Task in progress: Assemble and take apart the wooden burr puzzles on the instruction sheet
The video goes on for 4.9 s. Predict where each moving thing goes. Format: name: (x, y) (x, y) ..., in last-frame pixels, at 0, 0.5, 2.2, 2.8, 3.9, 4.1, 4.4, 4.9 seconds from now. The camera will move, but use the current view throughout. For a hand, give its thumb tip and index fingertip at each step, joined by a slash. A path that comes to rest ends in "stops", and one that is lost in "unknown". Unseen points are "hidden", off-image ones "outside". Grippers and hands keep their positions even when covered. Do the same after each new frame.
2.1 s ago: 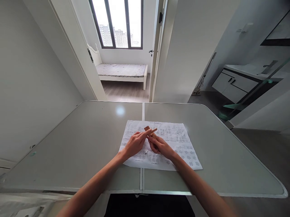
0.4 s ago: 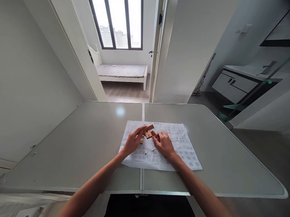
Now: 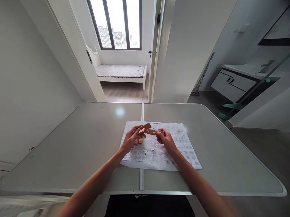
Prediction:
reddish-brown wooden burr puzzle: (145, 129) (148, 133) (148, 136) (148, 134) (175, 124) (176, 125) stops
reddish-brown notched wooden piece: (152, 132) (158, 127) (154, 134) hidden hidden hidden hidden hidden
left hand: (150, 126)/(154, 124) (154, 130)/(157, 128) (160, 144)/(160, 127) (159, 141)/(160, 127) (148, 126)/(149, 126) (148, 125)/(150, 127) (146, 125)/(151, 127) (153, 138)/(151, 127)
right hand: (166, 128)/(166, 131) (170, 126)/(168, 129) (162, 134)/(159, 133) (161, 135)/(160, 138) (181, 122)/(182, 123) (182, 122)/(183, 123) (183, 122)/(183, 123) (165, 129)/(165, 129)

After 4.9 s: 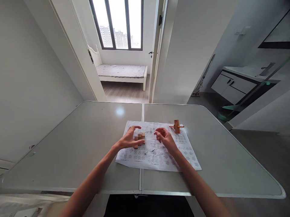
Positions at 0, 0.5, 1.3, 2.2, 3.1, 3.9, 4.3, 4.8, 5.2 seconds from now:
light wooden burr puzzle: (136, 142) (136, 142) (140, 134) (137, 136) (147, 138) stops
light notched wooden piece: (143, 137) (143, 137) (150, 131) (148, 132) (147, 136) (145, 137) stops
left hand: (153, 138)/(151, 127) (148, 146)/(149, 131) (152, 140)/(151, 127) (148, 140)/(149, 127) (158, 144)/(155, 132) (158, 144)/(157, 133) (159, 146)/(155, 135) stops
right hand: (165, 129)/(165, 129) (155, 143)/(153, 136) (162, 131)/(161, 130) (162, 133)/(159, 131) (159, 136)/(160, 133) stops

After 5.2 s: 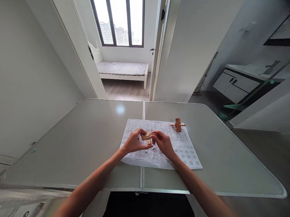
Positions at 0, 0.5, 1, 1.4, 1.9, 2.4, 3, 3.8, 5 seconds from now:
light wooden burr puzzle: (148, 139) (148, 139) (147, 138) (145, 133) (138, 126) (138, 126) (139, 126) (141, 127) (145, 131)
light notched wooden piece: (142, 138) (142, 138) (142, 138) (142, 138) (142, 138) (142, 138) (143, 140) (149, 134) (150, 134)
left hand: (162, 144)/(156, 134) (161, 144)/(155, 133) (161, 144)/(155, 133) (159, 137)/(153, 128) (151, 125)/(148, 124) (152, 125)/(147, 122) (155, 129)/(149, 121) (156, 131)/(150, 122) (157, 135)/(155, 126)
right hand: (161, 133)/(160, 133) (160, 133)/(160, 133) (160, 133)/(160, 133) (162, 131)/(160, 129) (158, 135)/(158, 135) (153, 145)/(150, 134) (153, 142)/(153, 136) (160, 134)/(157, 131) (161, 133)/(158, 131)

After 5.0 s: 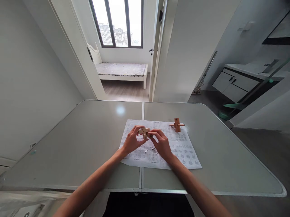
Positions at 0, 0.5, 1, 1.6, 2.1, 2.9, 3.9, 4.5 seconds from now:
light wooden burr puzzle: (144, 132) (145, 135) (146, 135) (147, 135) (147, 137) (161, 125) (165, 124) (165, 122)
left hand: (156, 136)/(154, 126) (156, 138)/(156, 128) (159, 139)/(157, 128) (160, 143)/(158, 128) (159, 141)/(160, 130) (157, 136)/(157, 127) (157, 139)/(160, 135) (158, 139)/(161, 136)
right hand: (160, 134)/(157, 131) (159, 135)/(156, 131) (161, 133)/(159, 129) (161, 132)/(162, 135) (161, 132)/(161, 137) (171, 124)/(169, 125) (173, 126)/(174, 126) (163, 130)/(163, 131)

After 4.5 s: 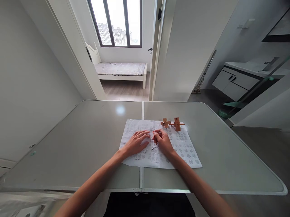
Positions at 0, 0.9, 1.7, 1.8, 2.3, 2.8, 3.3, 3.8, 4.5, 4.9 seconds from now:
right hand: (163, 129)/(163, 131) (158, 136)/(157, 137) stops

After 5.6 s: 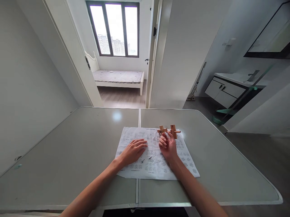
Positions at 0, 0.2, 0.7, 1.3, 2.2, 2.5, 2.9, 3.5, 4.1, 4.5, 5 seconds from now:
reddish-brown wooden burr puzzle: (174, 131) (173, 131) (173, 131) (174, 130) (145, 142) (144, 144) (143, 143) (144, 144) (144, 144) (145, 141) (145, 142)
left hand: (154, 146)/(158, 145) (154, 146)/(158, 145) (154, 147)/(158, 145) (154, 146)/(158, 145) (157, 151)/(153, 131) (157, 150)/(153, 132) (157, 151)/(153, 132) (158, 152)/(154, 132) (159, 155)/(155, 134) (158, 151)/(151, 130) (158, 151)/(158, 137)
right hand: (177, 129)/(173, 132) (181, 127)/(176, 130) (180, 128)/(178, 130) (180, 126)/(178, 130) (156, 143)/(158, 150) (155, 143)/(155, 143) (160, 138)/(161, 146) (160, 137)/(163, 145) (160, 138)/(159, 145) stops

